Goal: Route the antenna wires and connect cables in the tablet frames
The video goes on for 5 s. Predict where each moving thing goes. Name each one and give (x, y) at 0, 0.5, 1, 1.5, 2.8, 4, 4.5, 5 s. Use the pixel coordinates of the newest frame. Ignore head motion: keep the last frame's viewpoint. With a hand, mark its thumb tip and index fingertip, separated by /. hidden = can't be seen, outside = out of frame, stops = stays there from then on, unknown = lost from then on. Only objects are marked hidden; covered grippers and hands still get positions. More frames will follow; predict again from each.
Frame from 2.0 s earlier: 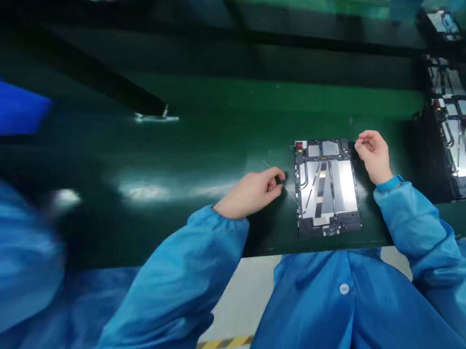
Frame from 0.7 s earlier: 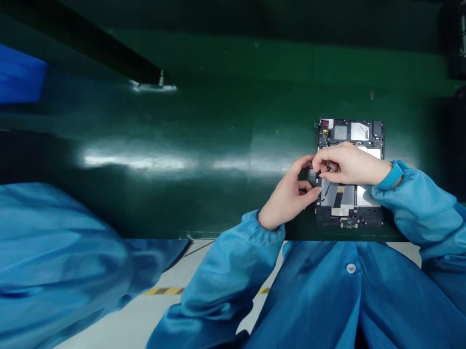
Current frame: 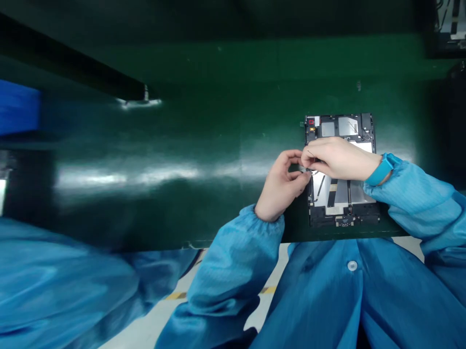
open black tablet frame with silver panel: (341, 171) (341, 171) (341, 171) (341, 171) (341, 171) (189, 142) (177, 132) (177, 132)
open black tablet frame with silver panel: (450, 23) (450, 23) (450, 23) (450, 23) (450, 23) (450, 23) outside outside
left hand: (314, 176)/(303, 159) (313, 175)/(303, 161) (314, 164)/(302, 156) (313, 164)/(302, 156) (317, 137)/(306, 138) (170, 112)/(155, 89) (328, 80)/(313, 51) (330, 60)/(317, 43)
right hand: (310, 164)/(308, 171) (312, 160)/(307, 167) (311, 151)/(304, 154) (309, 151)/(304, 155) (322, 130)/(314, 128) (342, 155)/(336, 143) (334, 155)/(325, 144) (324, 154)/(316, 144)

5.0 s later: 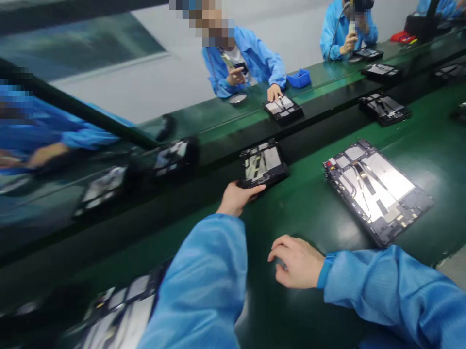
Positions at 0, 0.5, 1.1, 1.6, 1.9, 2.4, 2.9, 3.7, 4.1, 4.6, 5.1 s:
open black tablet frame with silver panel: (262, 165) (235, 187) (287, 316) (295, 309) (300, 304) (300, 299) stops
left hand: (266, 186)/(254, 181) (250, 194)/(243, 191) outside/(289, 325) (267, 257)/(270, 258) (267, 262)/(269, 260) (266, 264)/(272, 268) (265, 256)/(269, 258) (239, 292)/(236, 293) (265, 280)/(262, 278) (270, 281)/(259, 280) (270, 286)/(258, 280)
right hand: (279, 268)/(268, 263) (280, 256)/(272, 255) (300, 240)/(292, 238) (301, 234)/(295, 231) (295, 229)/(295, 227) (289, 239)/(283, 239) (296, 253)/(291, 257) (296, 271)/(289, 279) (297, 270)/(290, 278) (296, 271)/(290, 280) (295, 273)/(289, 283)

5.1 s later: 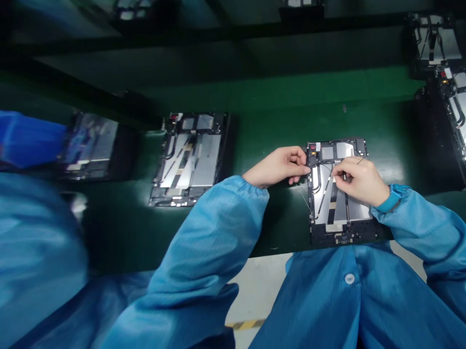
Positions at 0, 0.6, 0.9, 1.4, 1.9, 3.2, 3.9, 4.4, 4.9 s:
left hand: (313, 174)/(304, 165) (311, 165)/(308, 167) (314, 161)/(311, 165) (317, 166)/(317, 167) (325, 177)/(330, 170) (352, 158)/(352, 162) (351, 153)/(351, 158) (352, 152)/(352, 157) (355, 153)/(355, 156)
right hand: (339, 175)/(332, 179) (344, 177)/(331, 177) (343, 178)/(331, 177) (358, 154)/(348, 151) (364, 167)/(360, 162) (367, 163)/(374, 156) (359, 159)/(363, 151) stops

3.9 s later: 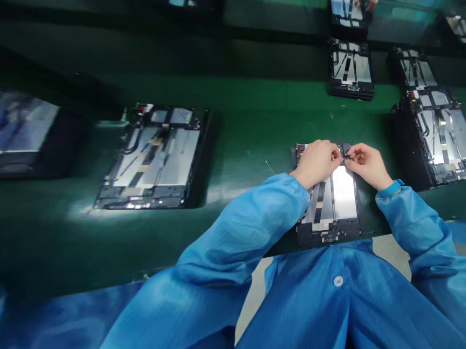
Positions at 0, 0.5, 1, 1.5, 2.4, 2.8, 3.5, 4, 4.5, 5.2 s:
left hand: (336, 158)/(337, 162) (337, 157)/(338, 161) (340, 157)/(340, 160) (339, 157)/(340, 161) (276, 201)/(283, 198) (283, 189)/(274, 155) (299, 200)/(293, 178) (300, 195)/(292, 179) (297, 186)/(290, 178) (297, 186)/(290, 177)
right hand: (344, 163)/(348, 156) (343, 163)/(349, 156) (341, 164)/(349, 155) (342, 163)/(349, 155) (333, 162)/(333, 156) (307, 200)/(304, 204) (299, 182)/(295, 186) (299, 178)/(295, 183) (300, 170)/(293, 174) (301, 171)/(295, 174)

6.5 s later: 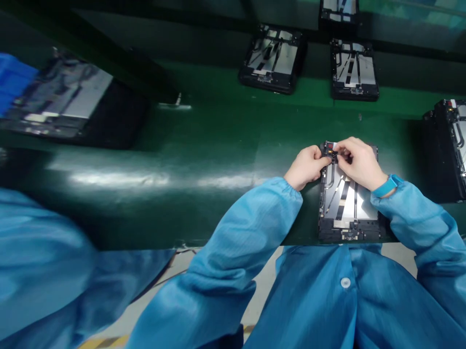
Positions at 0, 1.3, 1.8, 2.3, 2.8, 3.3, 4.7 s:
open black tablet frame with silver panel: (273, 58) hidden (247, 46) (288, 53) (364, 118) (350, 187) (348, 188)
open black tablet frame with silver panel: (354, 69) (329, 63) (324, 58) (463, 80) outside outside outside
right hand: (341, 157)/(333, 154) (355, 91)/(352, 96) (341, 76)/(342, 79) outside outside (451, 179)/(444, 176) (347, 169)/(344, 171)

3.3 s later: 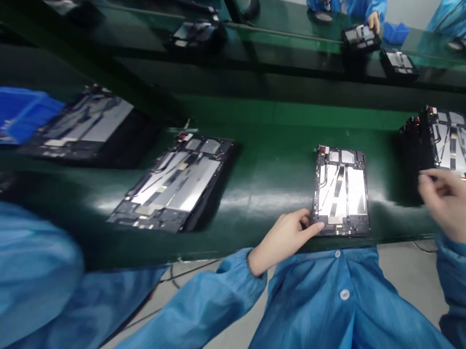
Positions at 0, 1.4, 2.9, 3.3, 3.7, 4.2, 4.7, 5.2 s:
left hand: (324, 224)/(315, 227) (317, 174)/(314, 168) (325, 172)/(323, 171) (329, 180)/(329, 175) (345, 170)/(345, 172) (348, 167)/(347, 170) (348, 168)/(347, 171) (353, 167)/(351, 169)
right hand: (423, 177)/(419, 175) (338, 178)/(335, 180) (352, 165)/(347, 164) (354, 174)/(354, 172) (358, 170)/(362, 166) (359, 170)/(364, 165) (359, 170)/(364, 165) (354, 162)/(361, 161)

